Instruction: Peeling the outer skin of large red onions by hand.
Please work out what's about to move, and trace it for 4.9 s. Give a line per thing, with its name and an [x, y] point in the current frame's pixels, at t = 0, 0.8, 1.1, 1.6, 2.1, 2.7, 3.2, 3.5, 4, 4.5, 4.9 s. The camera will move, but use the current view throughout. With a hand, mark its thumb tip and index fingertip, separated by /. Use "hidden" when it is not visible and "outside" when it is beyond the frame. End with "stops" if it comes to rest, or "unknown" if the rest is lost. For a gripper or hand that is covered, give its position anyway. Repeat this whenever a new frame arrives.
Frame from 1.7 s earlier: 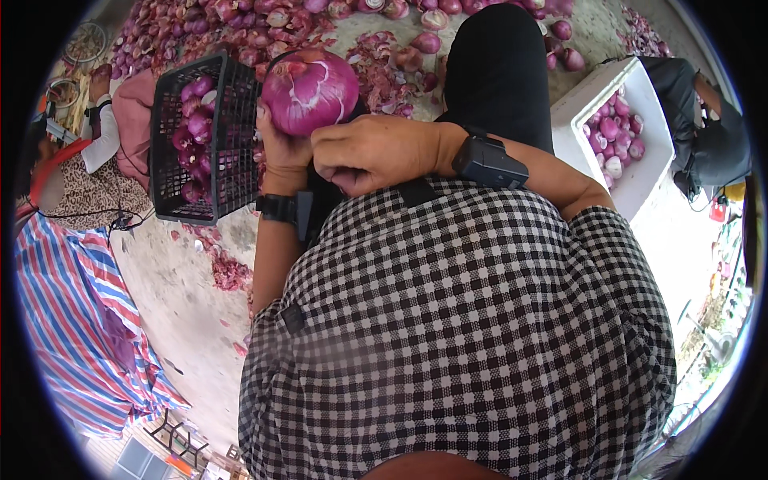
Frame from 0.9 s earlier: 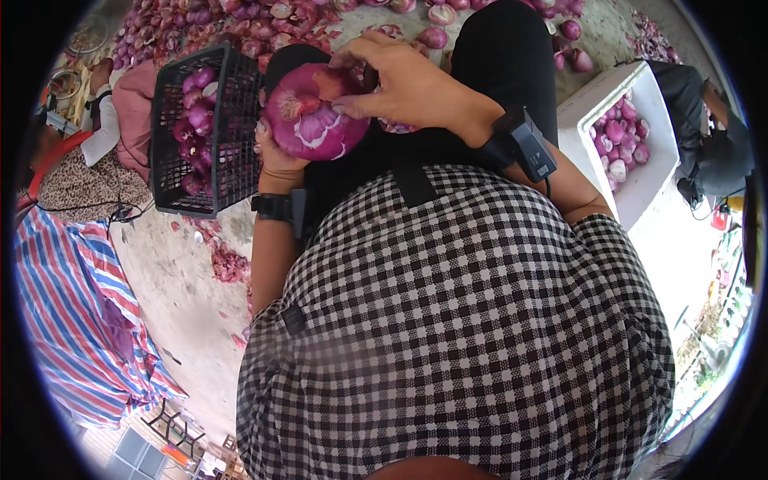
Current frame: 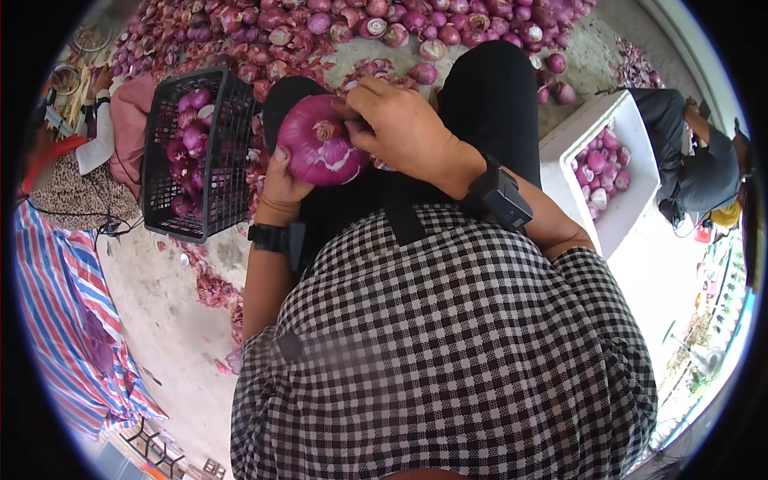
large purple onion with a stem: [322, 140] [315, 145] [313, 151] [290, 144] [315, 137] [324, 142] [313, 138] [313, 137] [300, 137] [276, 124] [273, 127]
left hand: [277, 146]/[311, 119] [260, 156]/[294, 119] [252, 161]/[283, 120] [229, 157]/[264, 124] [268, 155]/[290, 109] [288, 163]/[301, 104] [272, 161]/[290, 106] [272, 160]/[289, 107] [244, 149]/[272, 114] [230, 144]/[260, 102] [226, 145]/[260, 101]
right hand: [353, 126]/[356, 111] [372, 90]/[357, 93] [374, 90]/[364, 89] [383, 99]/[380, 86] [354, 117]/[342, 115] [363, 131]/[342, 121] [350, 116]/[353, 116] [354, 124]/[358, 134] [356, 125]/[363, 134] [368, 176]/[380, 167] [391, 108]/[384, 106]

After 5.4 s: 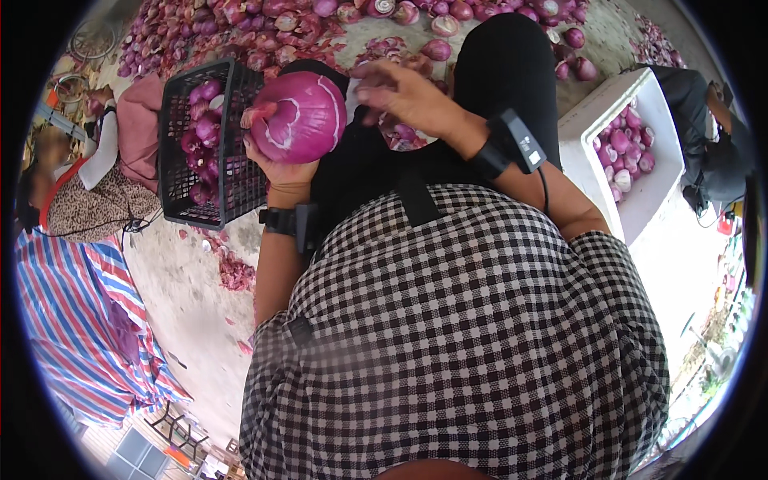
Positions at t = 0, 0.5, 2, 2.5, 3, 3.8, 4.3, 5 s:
large purple onion with a stem: [298, 116] [309, 124] [327, 109] [288, 119] [276, 113] [309, 94] [307, 97] [302, 103]
left hand: [240, 137]/[264, 98] [251, 140]/[282, 106] [268, 112]/[294, 90] [239, 129]/[297, 92] [235, 136]/[294, 86] [274, 123]/[292, 87] [267, 127]/[289, 87] [252, 127]/[289, 88]
right hand: [360, 93]/[356, 75] [357, 122]/[341, 88] [387, 98]/[366, 82] [370, 107]/[327, 87] [363, 119]/[347, 95] [343, 115]/[349, 70] [357, 94]/[348, 66] [346, 96]/[336, 88]

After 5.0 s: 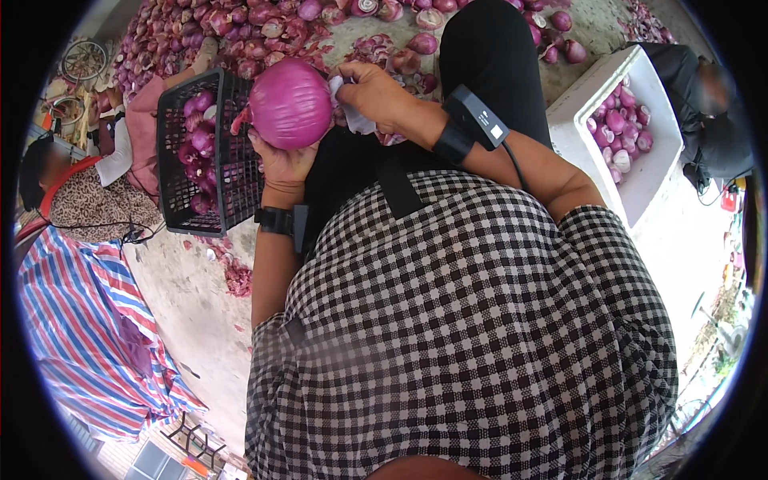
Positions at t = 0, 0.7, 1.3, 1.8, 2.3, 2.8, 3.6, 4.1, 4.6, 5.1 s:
large purple onion with a stem: [290, 104] [283, 107] [283, 108] [272, 117] [262, 116] [292, 107] [201, 213] [188, 212] [196, 197] [215, 184]
left hand: [243, 130]/[277, 92] [242, 135]/[274, 92] [241, 137]/[273, 93] [229, 140]/[279, 89] [223, 148]/[273, 85] [242, 135]/[298, 89] [195, 238]/[207, 193] [176, 235]/[184, 212] [180, 205]/[191, 202] [225, 198]/[198, 188]
right hand: [332, 93]/[321, 87] [329, 95]/[322, 92] [336, 107]/[330, 105] [334, 115]/[328, 113] [351, 101]/[339, 71] [358, 120]/[354, 131] [347, 379]/[329, 350] [289, 328]/[279, 308] [383, 114]/[365, 121] [404, 88]/[391, 90]

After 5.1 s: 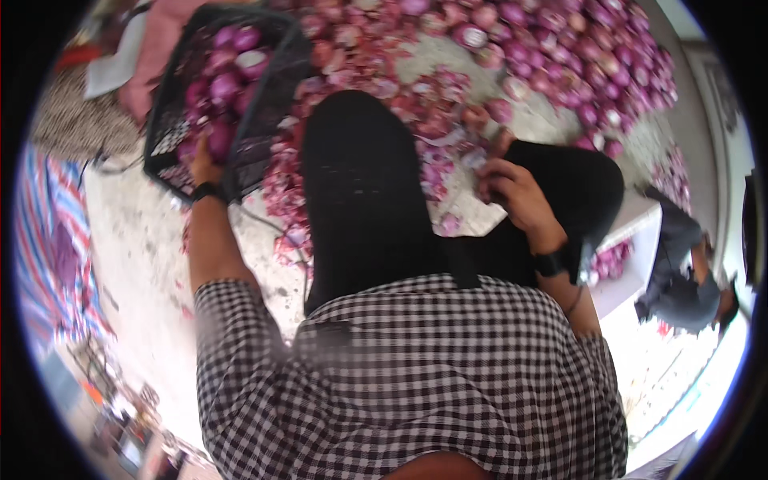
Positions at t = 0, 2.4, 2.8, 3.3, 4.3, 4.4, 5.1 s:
large purple onion with a stem: [216, 140] [206, 158] stops
left hand: [219, 159]/[193, 135] outside outside [417, 5]/outside [506, 57]/[519, 48] [524, 81]/[542, 70] [594, 276]/[595, 283]
right hand: [489, 183]/[476, 175] [459, 52]/[452, 51] [411, 24]/[403, 21] [411, 17]/[405, 13] outside outside unknown

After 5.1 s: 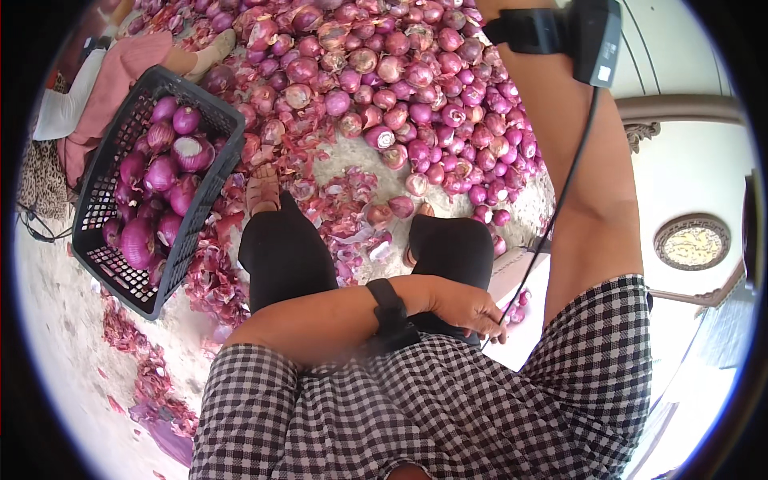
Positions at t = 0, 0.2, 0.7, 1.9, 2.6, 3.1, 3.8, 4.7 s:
red onion with a white cut end: [380, 138] [380, 138] [380, 138] [380, 138] [380, 138] [380, 138] [380, 138] [352, 178]
left hand: [502, 333]/[504, 336] [503, 326]/[497, 338] [486, 323]/[490, 328] [466, 356]/[467, 355] [498, 349]/[514, 338] [390, 134]/[394, 127] [380, 111]/[383, 105] [382, 127]/[382, 124]
right hand: outside outside [524, 212]/[515, 202] [459, 400]/[452, 401] [472, 319]/[458, 324] [413, 207]/[409, 205] [393, 119]/[403, 114] [361, 144]/[372, 136]

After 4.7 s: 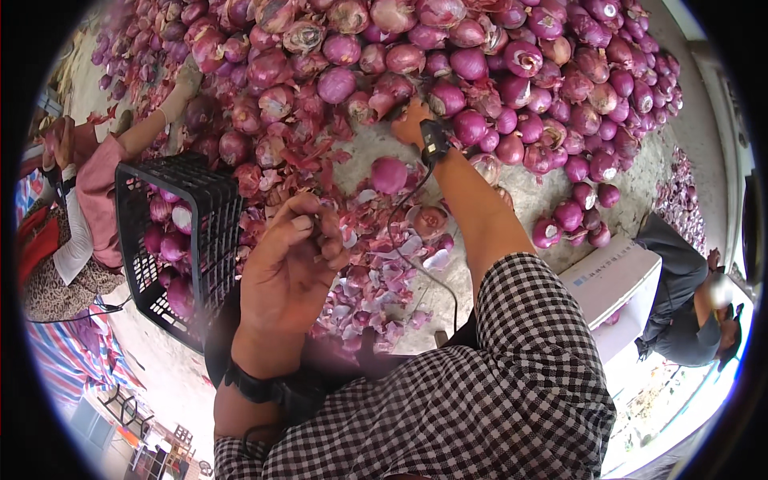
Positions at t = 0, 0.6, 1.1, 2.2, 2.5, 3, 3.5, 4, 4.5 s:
red onion with dry papery skin: [394, 89] [394, 89] [391, 90] [351, 134] [443, 256] [490, 233] [501, 211] [508, 211] [419, 290]
red onion with a white cut end: [389, 175] [381, 219] stops
left hand: [300, 224]/[310, 205] [313, 234]/[323, 215] [314, 236]/[324, 219] [245, 188]/[295, 155] [380, 265]/[437, 218] [448, 291]/[460, 224] [459, 308]/[428, 272] [359, 236]/[352, 212] [397, 281]/[429, 222]
right hand: [399, 119]/[413, 103] [375, 139]/[369, 132] [388, 107]/[400, 75] [364, 118]/[341, 91] [500, 257]/[457, 195] [556, 211]/[504, 175] [499, 249]/[549, 170] [582, 212]/[525, 168] [470, 310]/[447, 251]

